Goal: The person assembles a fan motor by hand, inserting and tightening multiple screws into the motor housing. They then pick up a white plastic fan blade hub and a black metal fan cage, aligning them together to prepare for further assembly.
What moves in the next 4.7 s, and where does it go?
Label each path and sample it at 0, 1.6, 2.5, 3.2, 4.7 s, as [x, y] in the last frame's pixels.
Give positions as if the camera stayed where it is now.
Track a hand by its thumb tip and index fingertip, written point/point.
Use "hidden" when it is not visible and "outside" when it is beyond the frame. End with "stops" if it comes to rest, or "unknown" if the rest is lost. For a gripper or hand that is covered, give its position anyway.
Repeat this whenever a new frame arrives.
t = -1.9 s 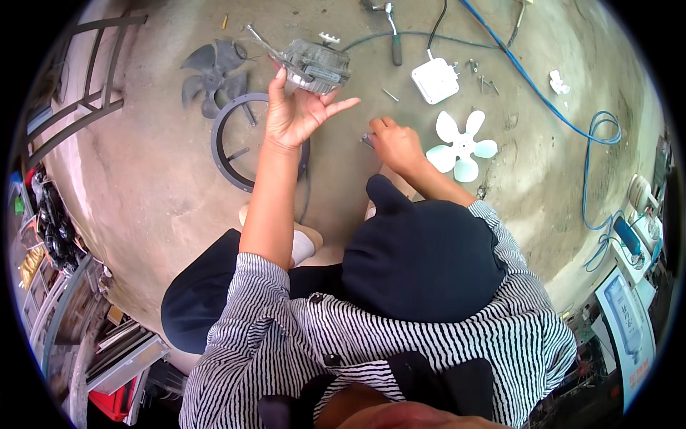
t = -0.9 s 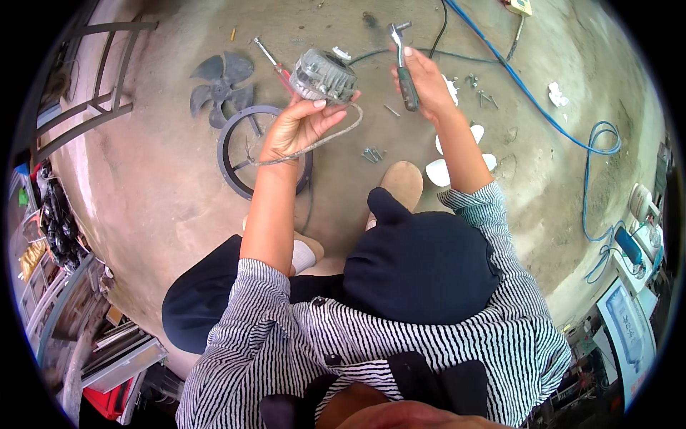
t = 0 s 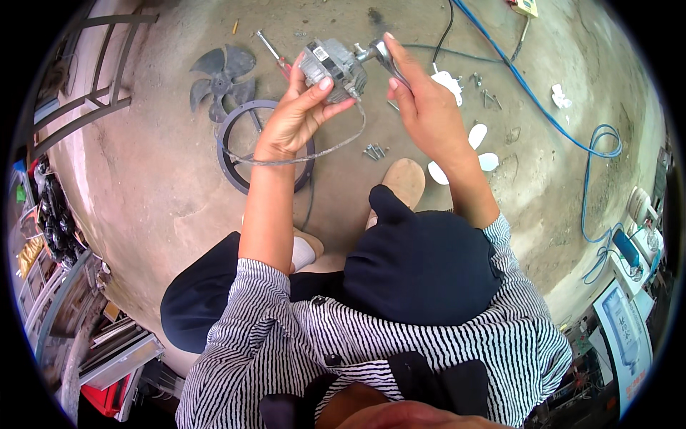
grey metal fan motor: [333, 70] [329, 78] [327, 75] [330, 81] [345, 90]
ratchet wrench with dark handle: [399, 75] [414, 114] [407, 115] [402, 31] [405, 42]
short silver bolt: [360, 57] [360, 86] [360, 78] hidden [360, 76]
left hand: [331, 82]/[317, 50] [342, 101]/[316, 55] [341, 92]/[311, 55] [312, 70]/[332, 69] [340, 82]/[337, 74]
right hand: [393, 85]/[390, 42] [388, 95]/[370, 71] [382, 97]/[369, 65] [397, 36]/[400, 19] [370, 82]/[365, 74]

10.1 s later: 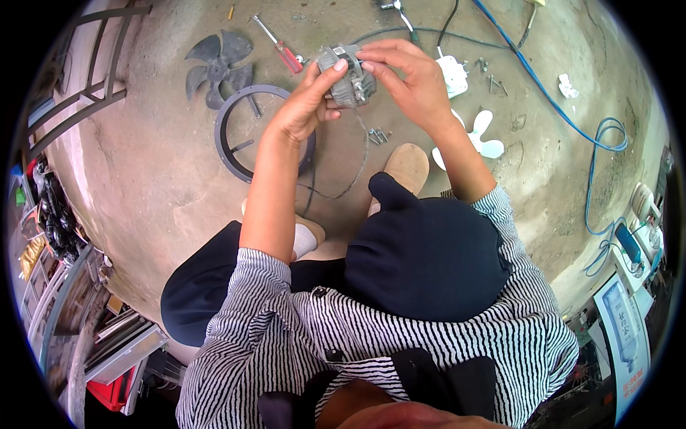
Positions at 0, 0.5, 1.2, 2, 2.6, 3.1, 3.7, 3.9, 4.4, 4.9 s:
grey metal fan motor: [347, 75] [346, 72] [336, 65] [315, 90] [248, 97] [216, 80] [184, 136] [210, 127] [284, 90] [326, 98]
short silver bolt: [361, 61] [364, 62] [327, 96] outside outside [364, 92] [383, 133] [379, 134] [388, 135] [388, 135]
long thin screw: hidden hidden hidden [397, 91] [397, 91] [397, 91] [397, 91] [397, 91] [394, 91] [395, 66]
left hand: [341, 62]/[339, 64] [332, 56]/[346, 60] [334, 66]/[324, 61] [283, 76]/[319, 73] [202, 94]/[261, 67] [173, 70]/[230, 57] [153, 119]/[183, 118] [174, 105]/[208, 109] [251, 50]/[286, 67] [320, 133]/[334, 70]
right hand: [370, 66]/[363, 53] [371, 69]/[366, 58] [340, 94]/[337, 87] outside outside [360, 83]/[352, 87] [386, 132]/[387, 127] [386, 128]/[388, 124] [397, 97]/[403, 91] [397, 55]/[387, 44]

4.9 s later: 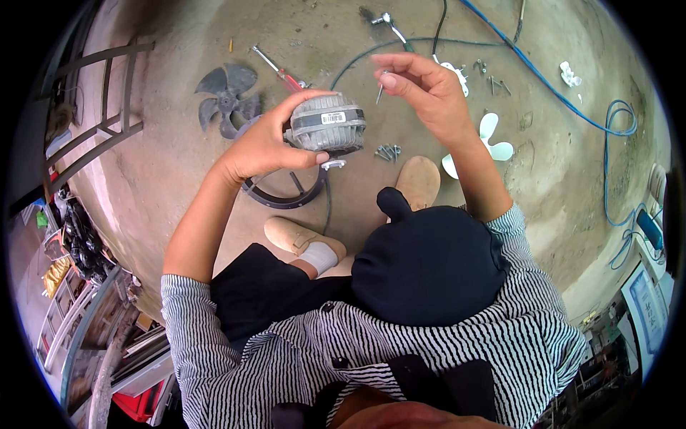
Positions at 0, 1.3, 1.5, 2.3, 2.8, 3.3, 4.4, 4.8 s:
grey metal fan motor: [326, 125] [329, 121] [323, 113] [326, 113] [342, 114] [358, 108] [353, 72] [353, 75]
long thin screw: [381, 90] [357, 92] [358, 104] hidden hidden hidden hidden hidden
long thin screw: [492, 84] [492, 84] [492, 84] [492, 84] [492, 84] hidden [374, 55] [375, 58]
left hand: [322, 160]/[331, 97] [323, 155]/[333, 91] [325, 143]/[323, 87] [339, 138]/[332, 74] [349, 117]/[344, 80] [342, 87]/[354, 77] [372, 88]/[341, 45] [372, 89]/[341, 47]
right hand: [385, 75]/[375, 65] [358, 82]/[348, 79] [359, 83]/[345, 82] [353, 138]/[338, 82] [362, 125]/[352, 80] [477, 62]/[480, 58] [384, 63]/[384, 58] [381, 68]/[383, 63]

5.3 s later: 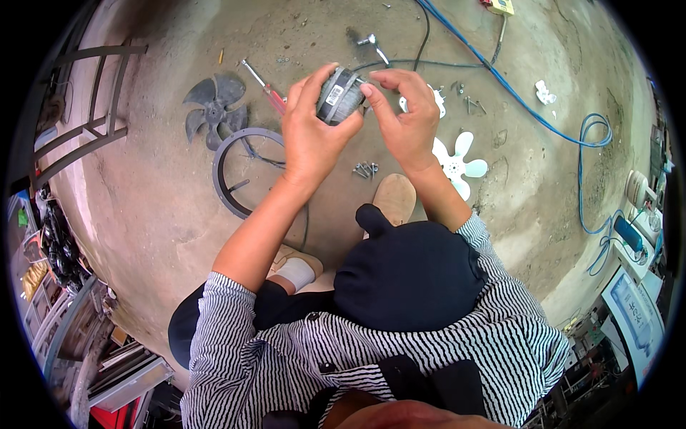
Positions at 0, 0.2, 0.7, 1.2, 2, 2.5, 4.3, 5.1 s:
right hand: [365, 89]/[372, 86] [366, 89]/[372, 86] [363, 99]/[368, 80] [368, 98]/[369, 82] [369, 96]/[370, 85] [366, 100]/[371, 79] [368, 107]/[373, 75] [368, 99]/[371, 87]

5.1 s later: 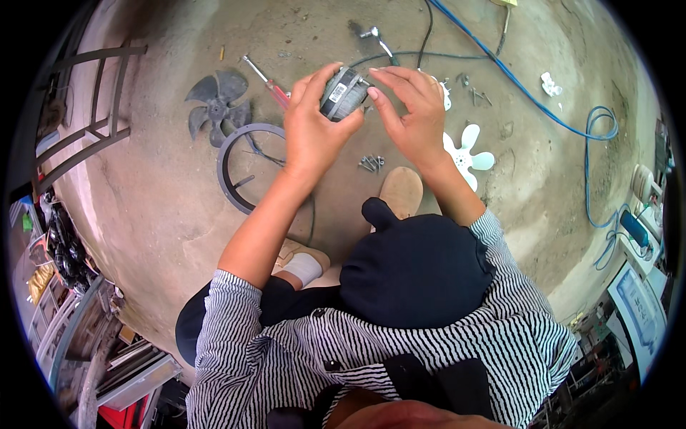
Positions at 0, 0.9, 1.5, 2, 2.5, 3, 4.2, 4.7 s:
grey metal fan motor: [344, 93] [347, 103] [355, 105] [333, 105] [314, 108] [310, 110] [348, 93] [334, 117]
long thin screw: [479, 95] [479, 95] [481, 85] [483, 79] [361, 84] [361, 88] hidden hidden
left hand: [354, 109]/[337, 66] [351, 116]/[348, 76] [358, 110]/[343, 75] [296, 85]/[325, 79] [268, 89]/[318, 73] [263, 93]/[313, 73] [343, 97]/[319, 56] [342, 114]/[337, 85]
right hand: [372, 92]/[375, 79] [371, 98]/[374, 99] [472, 78]/[476, 75] [465, 76]/[469, 72] [374, 79]/[369, 79] [372, 85]/[369, 90] [369, 109]/[365, 67] [352, 128]/[345, 78]

